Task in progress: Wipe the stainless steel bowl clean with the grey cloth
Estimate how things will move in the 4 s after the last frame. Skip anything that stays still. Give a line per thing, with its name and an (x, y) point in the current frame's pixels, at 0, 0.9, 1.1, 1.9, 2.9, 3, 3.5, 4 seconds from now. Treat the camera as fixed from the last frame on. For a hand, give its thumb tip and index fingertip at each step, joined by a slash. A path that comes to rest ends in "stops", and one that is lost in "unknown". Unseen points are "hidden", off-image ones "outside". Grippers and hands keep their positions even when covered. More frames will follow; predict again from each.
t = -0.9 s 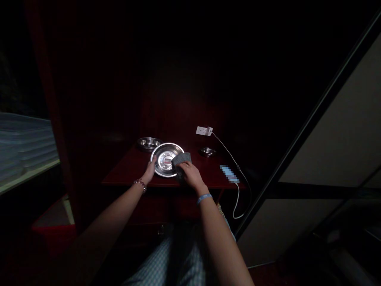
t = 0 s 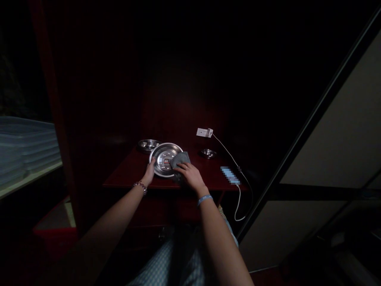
large stainless steel bowl: (167, 160) (166, 161) (167, 161) (169, 162) (171, 168) (172, 168) (180, 159) (177, 159)
grey cloth: (179, 161) (183, 162) (183, 161) (181, 158) (183, 166) (184, 166) (188, 167) (186, 168)
left hand: (155, 157)/(159, 155) (156, 157)/(159, 156) (156, 157)/(160, 156) (159, 157)/(162, 156) (163, 158)/(165, 159) (164, 158)/(165, 159) unknown
right hand: (182, 173)/(173, 168) (197, 169)/(193, 159) (194, 169)/(191, 157) (182, 164)/(188, 155) (183, 170)/(186, 163) (183, 170)/(186, 164) (186, 169)/(189, 165) (183, 169)/(186, 164)

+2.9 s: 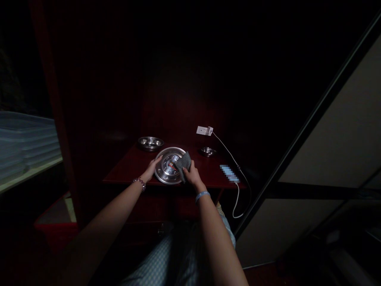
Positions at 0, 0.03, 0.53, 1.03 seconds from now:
large stainless steel bowl: (171, 165) (172, 165) (180, 157) (177, 157)

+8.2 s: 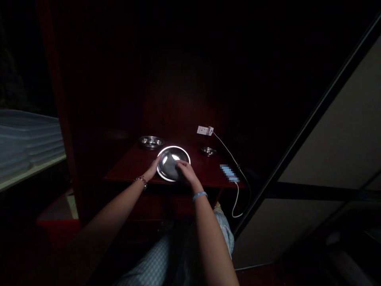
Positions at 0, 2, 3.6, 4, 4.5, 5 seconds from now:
grey cloth: (171, 168) (183, 164) (184, 160) (184, 160) (184, 164) (184, 167)
right hand: (177, 162)/(175, 162) (186, 167)/(191, 160) (184, 170)/(182, 158) (184, 168)/(190, 156) (182, 165)/(182, 163) (180, 170)/(181, 169)

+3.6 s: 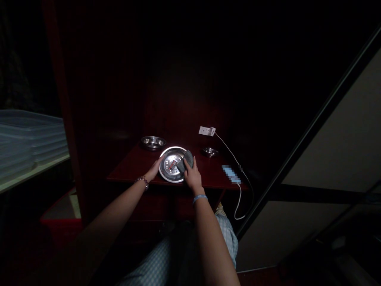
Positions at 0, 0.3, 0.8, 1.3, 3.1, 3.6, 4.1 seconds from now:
left hand: (164, 155)/(169, 158) (164, 155)/(168, 157) (165, 154)/(169, 156) (164, 154)/(169, 157) (169, 163)/(169, 167) unknown
right hand: (186, 172)/(184, 160) (185, 169)/(192, 157) (184, 166)/(184, 164) (182, 172)/(183, 171) unknown

